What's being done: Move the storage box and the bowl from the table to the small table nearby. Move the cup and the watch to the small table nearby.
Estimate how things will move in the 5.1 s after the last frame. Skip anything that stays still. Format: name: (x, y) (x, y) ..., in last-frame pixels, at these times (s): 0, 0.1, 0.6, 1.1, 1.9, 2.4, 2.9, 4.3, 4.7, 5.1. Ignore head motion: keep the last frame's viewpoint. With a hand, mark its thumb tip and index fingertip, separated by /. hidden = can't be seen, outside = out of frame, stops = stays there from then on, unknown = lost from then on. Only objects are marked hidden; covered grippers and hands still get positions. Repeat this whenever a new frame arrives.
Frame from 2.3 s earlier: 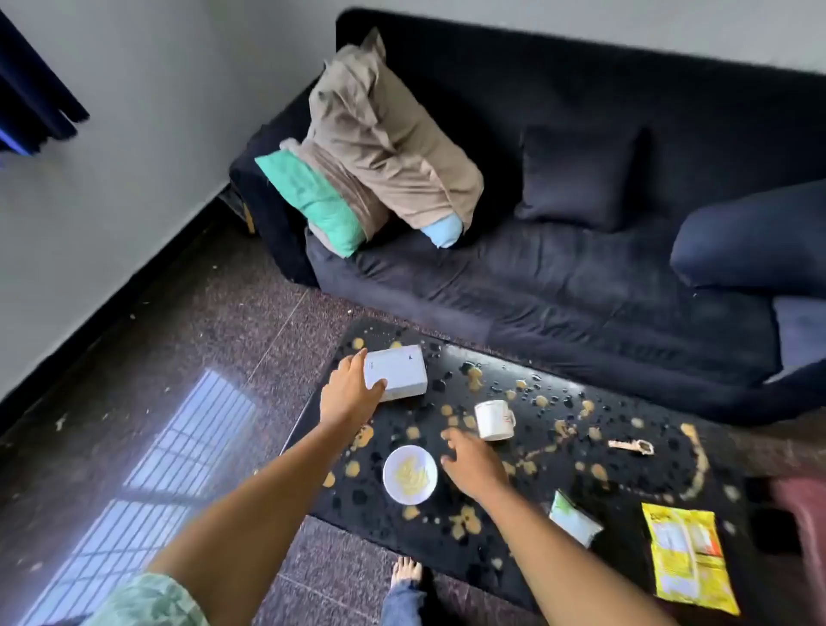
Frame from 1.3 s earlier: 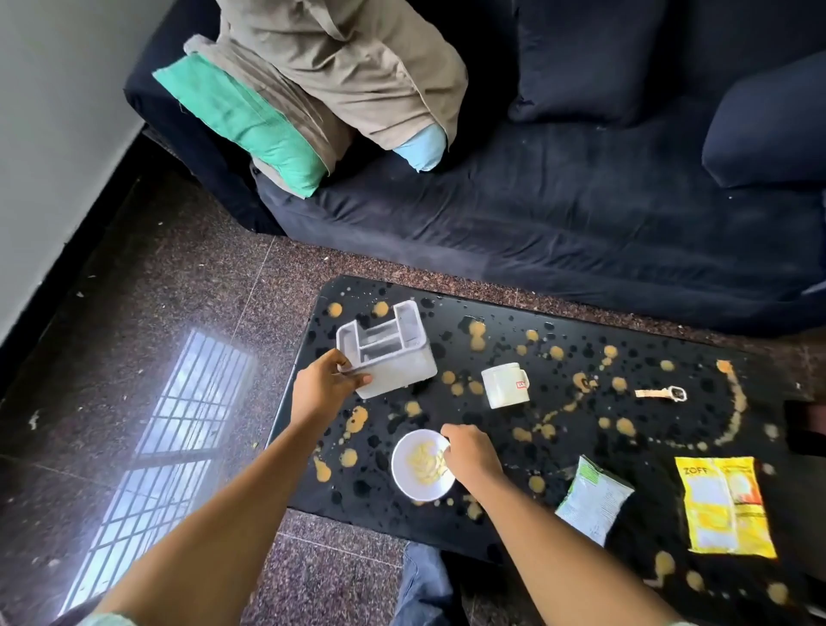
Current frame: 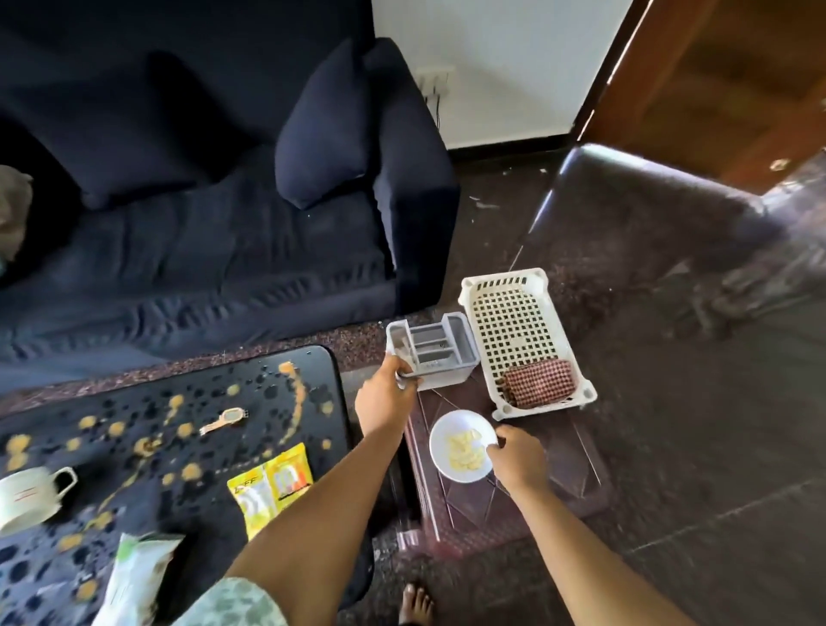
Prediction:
white bowl with food scraps: (462, 445) (461, 442) (461, 423) stops
white cup: (28, 498) (28, 498) (28, 498) (28, 498) (24, 499) (39, 500) (61, 504) (468, 495) (468, 490) (462, 496)
gold wristwatch: (225, 419) (225, 419) (225, 419) (225, 419) (225, 419) (213, 430) (215, 429) (498, 481) (498, 480) (500, 500)
left hand: (419, 379)/(405, 375) (420, 383)/(408, 374) (412, 372)/(398, 354) (400, 382)/(386, 377) (22, 509)/outside (41, 489)/(11, 510) (73, 524)/(34, 493) (482, 529)/(466, 463) (473, 518)/(464, 455) (461, 527)/(441, 456)
right hand: (496, 446)/(495, 445) (495, 446)/(492, 443) (483, 446)/(480, 451) (486, 446)/(491, 458) (203, 463)/(199, 448) (226, 415)/(223, 406) (213, 433)/(215, 422) (489, 491)/(502, 482) (489, 486)/(504, 484) (514, 477)/(515, 465)

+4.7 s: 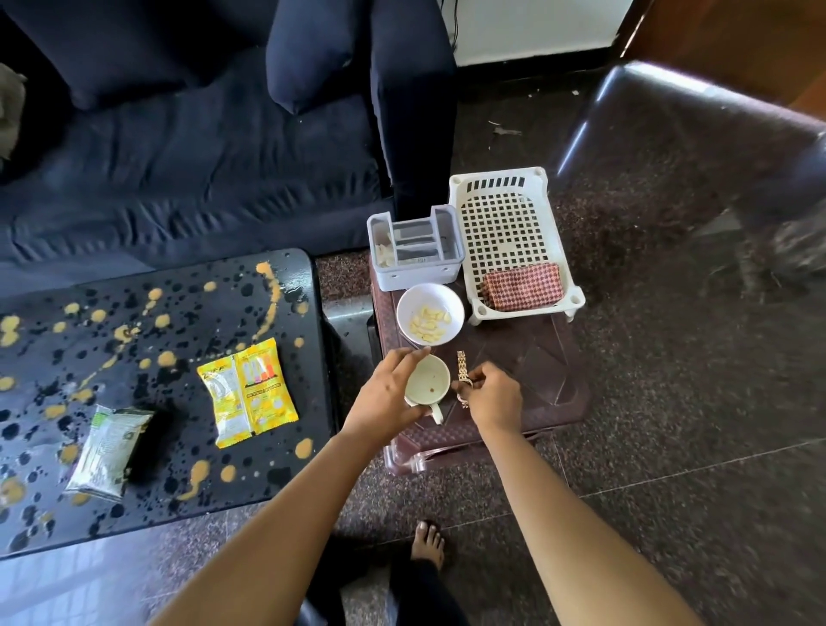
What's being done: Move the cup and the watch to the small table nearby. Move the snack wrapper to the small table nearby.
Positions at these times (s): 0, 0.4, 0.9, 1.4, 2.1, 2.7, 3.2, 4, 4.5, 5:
yellow snack packet: (246, 392) (246, 392) (246, 392) (249, 391) (234, 394) (392, 281) (524, 359) (519, 363) stops
green and white snack packet: (108, 452) (108, 452) (108, 452) (119, 435) (114, 436) (240, 363) (378, 340) (527, 350) (539, 369) (544, 374)
left hand: (430, 408)/(426, 346) (416, 415)/(401, 345) (150, 418)/(133, 394) (113, 445)/(74, 422) (117, 454)/(82, 440) (274, 368)/(236, 345) (414, 350)/(381, 319) (502, 375)/(491, 320) (532, 388)/(501, 340) (537, 397)/(503, 344)
right hand: (454, 382)/(471, 382) (478, 370)/(481, 360) (265, 382)/(270, 373) (237, 388)/(277, 363) (217, 395)/(242, 381) (403, 306)/(408, 281) (533, 394)/(521, 356) (550, 336)/(545, 333) (545, 355)/(571, 346) (564, 356)/(569, 346)

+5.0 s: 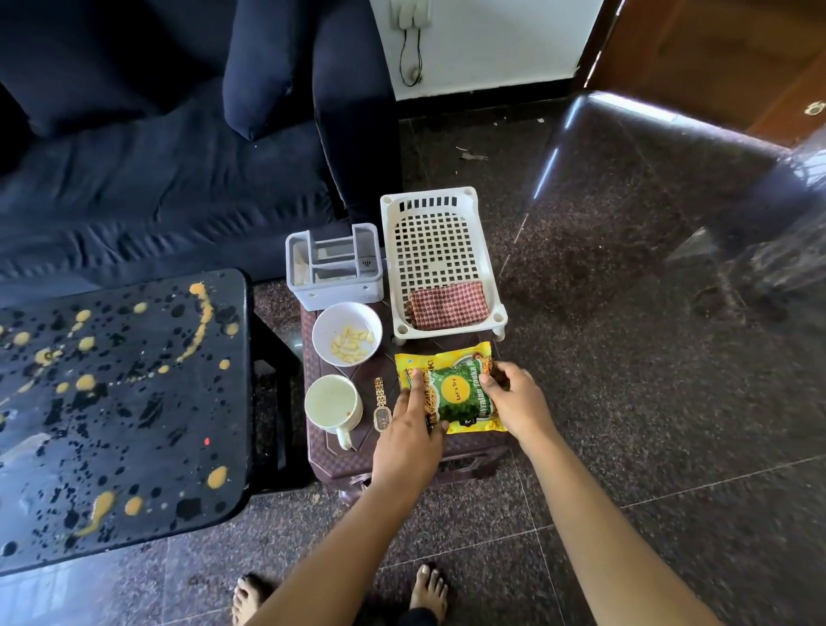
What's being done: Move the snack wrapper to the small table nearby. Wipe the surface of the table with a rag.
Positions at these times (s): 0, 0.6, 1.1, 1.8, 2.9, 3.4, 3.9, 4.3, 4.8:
red checkered rag: (448, 306) (438, 302) (447, 295) (175, 384) (218, 282) (227, 282) (228, 281) (239, 278) (208, 284)
left hand: (447, 416)/(413, 360) (416, 347)/(425, 311) (413, 351)/(424, 313) (156, 372)/(170, 376) (133, 338)/(146, 305) (134, 337)/(142, 304) (131, 341)/(129, 301) (140, 337)/(144, 305) (145, 338)/(148, 304)
right hand: (481, 372)/(492, 362) (444, 316)/(439, 278) (442, 305)/(444, 275) (157, 373)/(170, 351) (196, 283)/(202, 253) (204, 290)/(214, 262) (195, 287)/(217, 262) (209, 281)/(231, 256) (176, 289)/(192, 261)

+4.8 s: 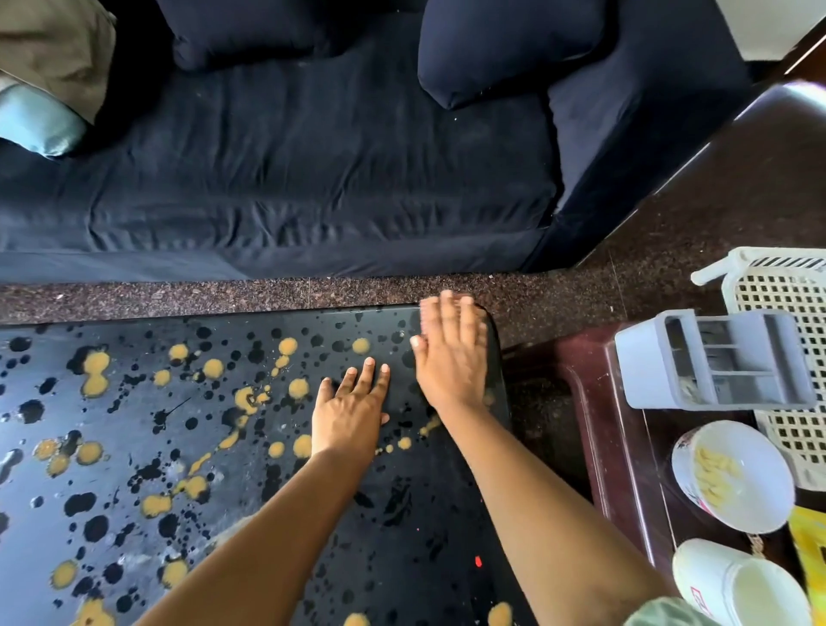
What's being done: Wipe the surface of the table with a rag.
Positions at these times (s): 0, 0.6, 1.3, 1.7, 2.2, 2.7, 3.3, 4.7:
red checkered rag: (447, 328) (465, 323) (430, 348) (429, 367) (442, 379) (470, 404) (462, 425) (441, 466)
left hand: (383, 402)/(383, 352) (385, 404)/(385, 354) (384, 402)/(383, 352) (383, 401)/(384, 353) (381, 402)/(382, 354) (382, 405)/(383, 357) (385, 418)/(379, 367) (400, 529)/(371, 411)
right hand: (417, 335)/(436, 297) (448, 329)/(461, 294) (408, 369)/(412, 332) (407, 394)/(412, 353) (429, 406)/(432, 362) (451, 424)/(462, 383) (434, 449)/(449, 405) (426, 498)/(432, 449)

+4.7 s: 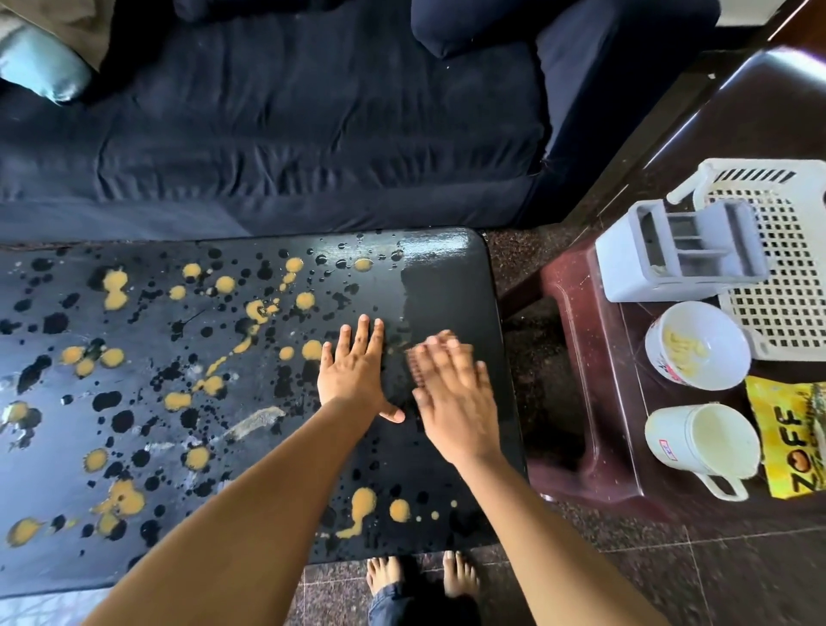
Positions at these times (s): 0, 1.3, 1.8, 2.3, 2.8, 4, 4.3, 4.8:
red checkered rag: (438, 363) (454, 367) (440, 433) (495, 465) (515, 479) (457, 444) (457, 339) (382, 257)
left hand: (401, 418)/(372, 314) (401, 420)/(373, 315) (388, 440)/(360, 375) (392, 443)/(372, 390) (392, 443)/(373, 390) (394, 448)/(375, 393) (375, 360)/(370, 326) (358, 322)/(318, 234)
right hand: (424, 390)/(429, 350) (427, 390)/(435, 350) (430, 471)/(423, 424) (475, 499)/(483, 449) (495, 498)/(517, 457) (452, 477)/(440, 435) (461, 347)/(465, 311) (368, 274)/(369, 246)

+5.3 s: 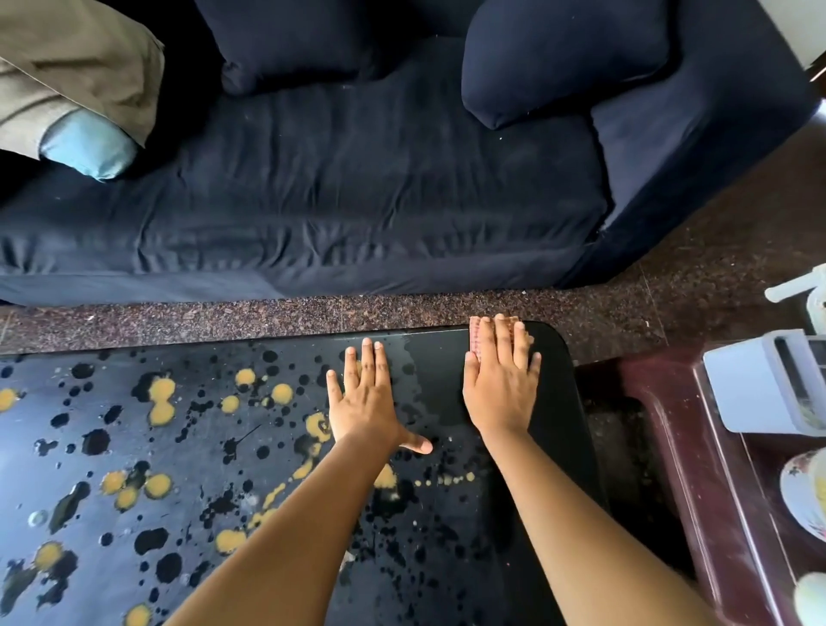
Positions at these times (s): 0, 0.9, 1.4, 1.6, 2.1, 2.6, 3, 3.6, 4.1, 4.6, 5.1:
red checkered rag: (496, 343) (465, 341) (425, 357) (470, 364) (473, 391) (458, 403) (467, 412) (437, 436) (481, 466) (482, 488) (444, 509)
left hand: (429, 446)/(370, 341) (425, 441)/(361, 338) (417, 427)/(361, 339) (428, 441)/(365, 339) (390, 424)/(362, 334) (389, 436)/(362, 338) (385, 432)/(361, 339) (392, 427)/(363, 338) (390, 606)/(339, 520) (376, 581)/(332, 515) (373, 581)/(331, 514)
right hand: (473, 358)/(490, 324) (432, 352)/(450, 318) (403, 382)/(408, 342) (448, 381)/(462, 344) (444, 411)/(465, 373) (423, 426)/(443, 384) (434, 432)/(455, 393) (425, 475)/(423, 426) (461, 496)/(472, 447) (446, 516)/(472, 471) (412, 549)/(428, 490)

